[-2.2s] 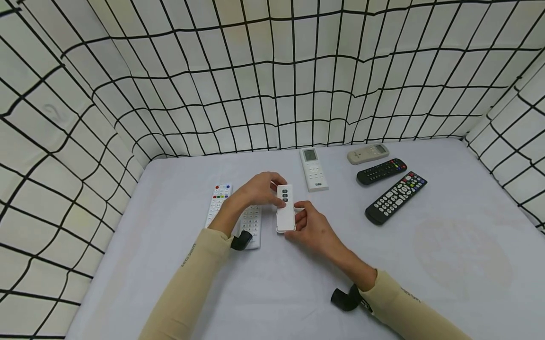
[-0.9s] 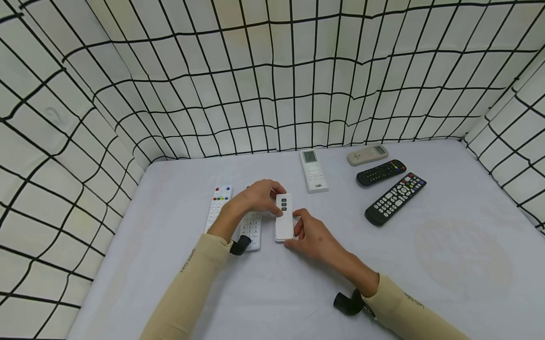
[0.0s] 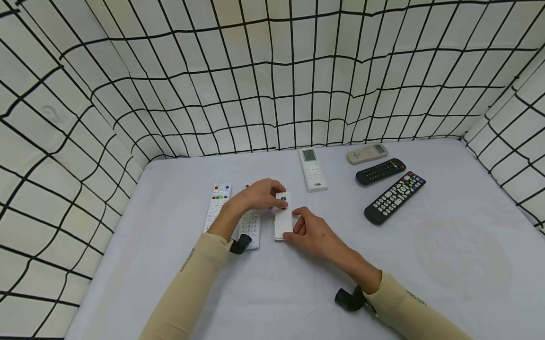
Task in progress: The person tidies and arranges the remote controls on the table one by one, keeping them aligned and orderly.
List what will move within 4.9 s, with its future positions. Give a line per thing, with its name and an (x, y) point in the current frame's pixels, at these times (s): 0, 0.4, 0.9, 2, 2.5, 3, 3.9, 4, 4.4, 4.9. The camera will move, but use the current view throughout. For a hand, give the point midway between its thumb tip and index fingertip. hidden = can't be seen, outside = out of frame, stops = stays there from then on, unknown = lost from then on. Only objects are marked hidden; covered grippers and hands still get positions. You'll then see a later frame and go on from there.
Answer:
left hand: (276, 198) (278, 190) (277, 180) (278, 174) (277, 176) (275, 172) (276, 170) (276, 170) (275, 165) (281, 162)
right hand: (279, 225) (285, 216) (296, 202) (309, 183) (307, 184) (310, 184) (312, 188) (311, 188) (311, 189) (311, 192)

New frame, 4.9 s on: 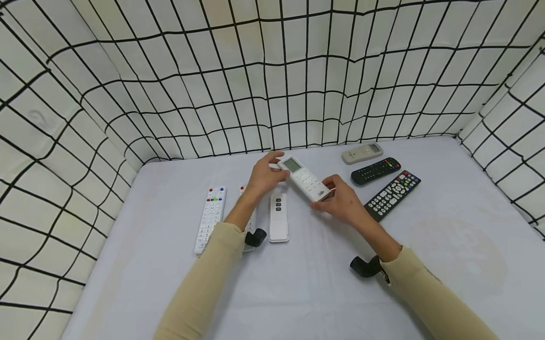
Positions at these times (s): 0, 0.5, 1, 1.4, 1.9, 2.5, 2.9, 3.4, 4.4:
white remote with LCD screen: (304, 178) (307, 183) (308, 186) (308, 190) (310, 194) (312, 199) (312, 203) (312, 207) (313, 210)
left hand: (276, 163) (280, 166) (281, 167) (286, 171) (290, 174) (294, 178) (297, 180) (297, 184) (297, 188)
right hand: (306, 193) (307, 198) (308, 200) (308, 204) (308, 208) (308, 215) (308, 218) (307, 221) (309, 225)

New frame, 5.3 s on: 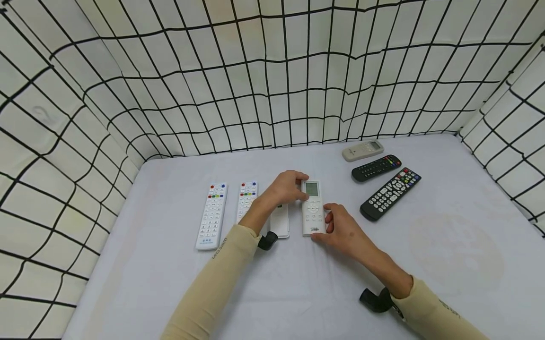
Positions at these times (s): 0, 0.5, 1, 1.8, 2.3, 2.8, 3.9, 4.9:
left hand: (298, 188) (297, 187) (297, 187) (305, 177) (328, 185) (340, 193) (350, 205) (351, 209)
right hand: (308, 222) (308, 222) (308, 220) (340, 197) (363, 184) (376, 176) (401, 175) (395, 180)

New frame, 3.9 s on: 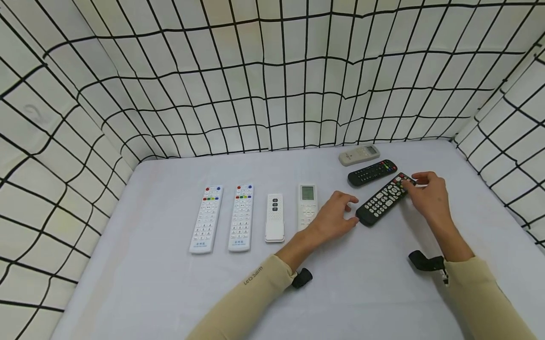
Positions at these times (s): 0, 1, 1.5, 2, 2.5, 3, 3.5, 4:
large black remote with white buttons: (386, 199) (382, 203) (380, 205) (379, 206) (371, 206) (364, 208) (359, 207) (352, 207)
left hand: (346, 209) (347, 213) (351, 217) (356, 222) (353, 222) (349, 224) (346, 225) (341, 224)
right hand: (397, 179) (391, 184) (388, 183) (382, 177) (372, 175) (364, 177) (356, 176) (346, 175)

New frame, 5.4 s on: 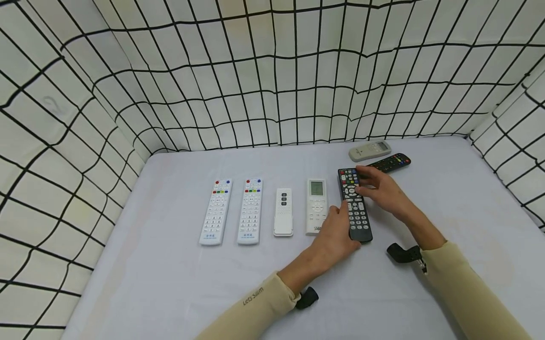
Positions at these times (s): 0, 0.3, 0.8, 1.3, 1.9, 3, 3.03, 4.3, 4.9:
large black remote with white buttons: (354, 205) (353, 206) (353, 206) (354, 206) (354, 206) (358, 217) stops
left hand: (342, 221) (340, 222) (343, 221) (342, 221) (344, 219) (352, 185) (352, 184) (355, 172) (356, 175)
right hand: (344, 178) (343, 180) (343, 185) (345, 186) (348, 186) (378, 172) (379, 172) (395, 164) (392, 161)

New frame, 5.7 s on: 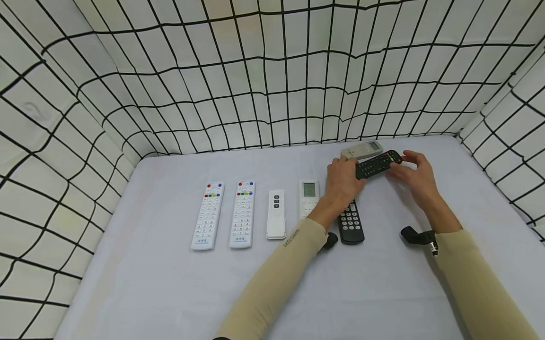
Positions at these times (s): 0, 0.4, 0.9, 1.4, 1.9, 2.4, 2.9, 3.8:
small black remote with dark buttons: (377, 165) (383, 166) (388, 169) (390, 176) (393, 183) (394, 193) (392, 200) (390, 203)
left hand: (349, 172) (357, 176) (367, 181) (373, 187) (379, 193) (383, 204) (380, 211) (378, 214)
right hand: (385, 158) (389, 156) (392, 156) (389, 158) (387, 163) (385, 172) (382, 179) (379, 183)

